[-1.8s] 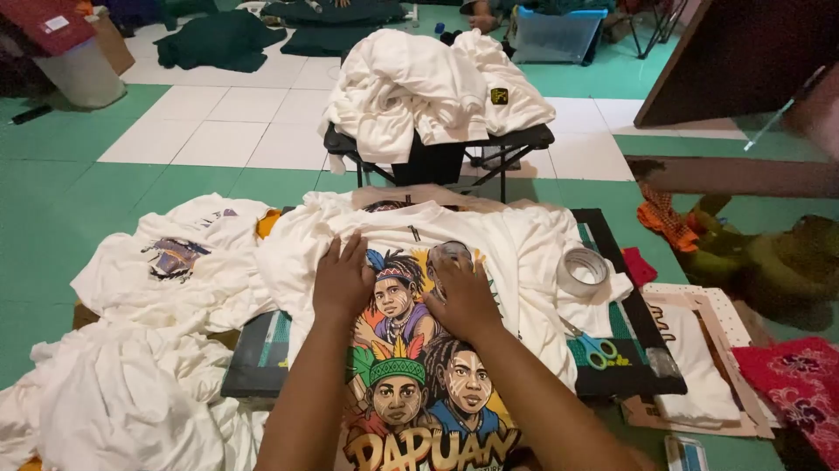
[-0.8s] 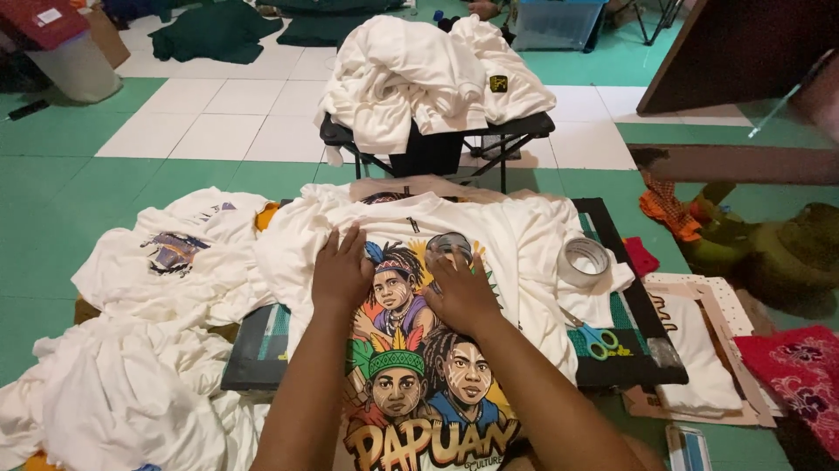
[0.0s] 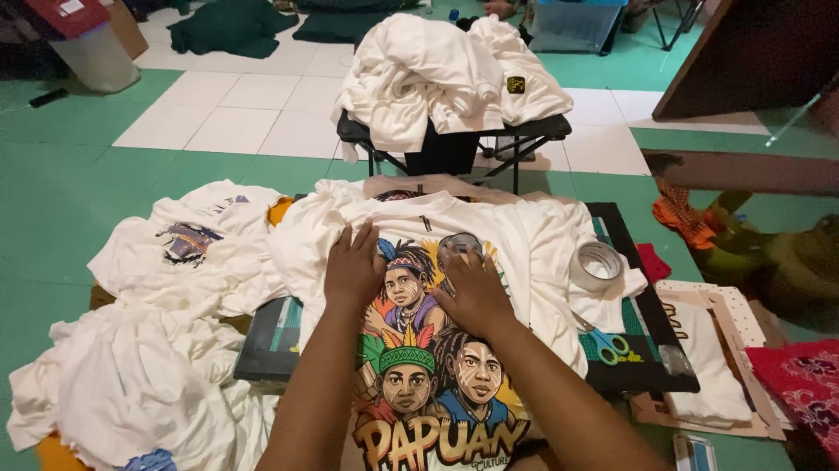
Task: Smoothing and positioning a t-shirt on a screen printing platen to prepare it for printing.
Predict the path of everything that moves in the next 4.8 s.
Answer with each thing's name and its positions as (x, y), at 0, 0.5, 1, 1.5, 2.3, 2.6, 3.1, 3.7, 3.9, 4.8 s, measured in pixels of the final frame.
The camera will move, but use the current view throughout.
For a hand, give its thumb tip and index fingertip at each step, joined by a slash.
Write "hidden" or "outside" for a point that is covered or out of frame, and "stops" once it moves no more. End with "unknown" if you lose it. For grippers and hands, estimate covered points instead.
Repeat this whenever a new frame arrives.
right hand: (431, 290)/(442, 253) (435, 292)/(443, 255) (437, 289)/(450, 248) (441, 291)/(461, 243) (438, 250)/(448, 215) (446, 261)/(473, 213) (452, 284)/(481, 236) (452, 286)/(474, 248) (444, 298)/(461, 263) (442, 299)/(451, 266)

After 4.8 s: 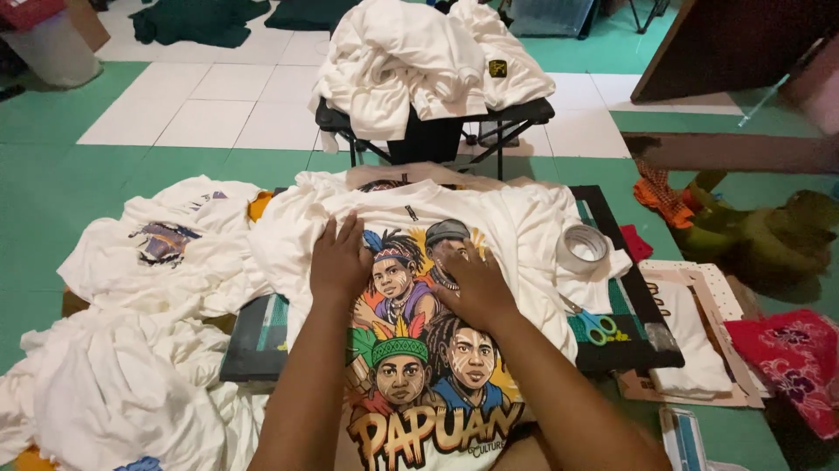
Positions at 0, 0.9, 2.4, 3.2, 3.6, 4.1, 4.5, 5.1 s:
left hand: (364, 250)/(360, 223) (364, 250)/(361, 223) (361, 249)/(357, 222) (399, 285)/(371, 254) (351, 286)/(340, 258) (350, 295)/(340, 258) (351, 297)/(340, 258) (361, 264)/(355, 243)
right hand: (431, 288)/(438, 254) (436, 280)/(448, 234) (440, 276)/(456, 244) (438, 277)/(455, 244) (452, 260)/(479, 226) (344, 300)/(351, 270) (349, 301)/(359, 265) (363, 285)/(361, 253)

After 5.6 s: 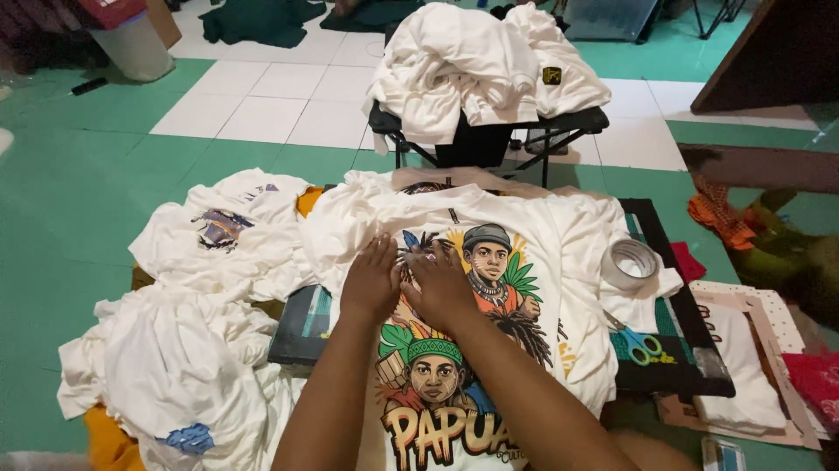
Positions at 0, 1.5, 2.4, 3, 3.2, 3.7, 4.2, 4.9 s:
left hand: (400, 267)/(394, 243) (394, 271)/(392, 242) (392, 271)/(391, 243) (394, 272)/(391, 243) (394, 271)/(391, 242) (413, 267)/(409, 243) (422, 283)/(418, 237) (424, 285)/(417, 236)
right hand: (401, 284)/(406, 258) (406, 292)/(414, 248) (405, 290)/(417, 250) (406, 290)/(419, 249) (407, 287)/(419, 249) (421, 272)/(434, 231) (416, 281)/(422, 243) (416, 281)/(428, 246)

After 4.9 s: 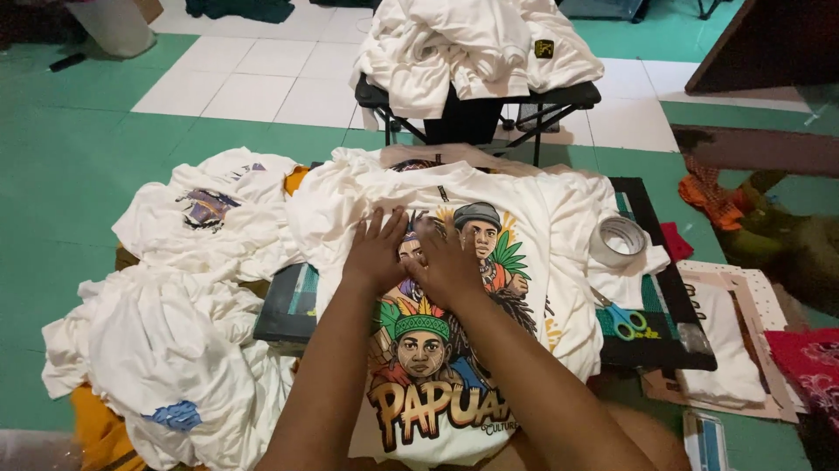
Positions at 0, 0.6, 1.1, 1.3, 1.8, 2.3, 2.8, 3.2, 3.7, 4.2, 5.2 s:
right hand: (404, 260)/(417, 226) (405, 258)/(420, 220) (404, 259)/(419, 233) (403, 260)/(420, 234) (404, 260)/(420, 226) (406, 260)/(421, 230) (414, 246)/(430, 208) (411, 268)/(427, 213) (412, 263)/(427, 221) (410, 265)/(426, 231) (409, 268)/(422, 232)

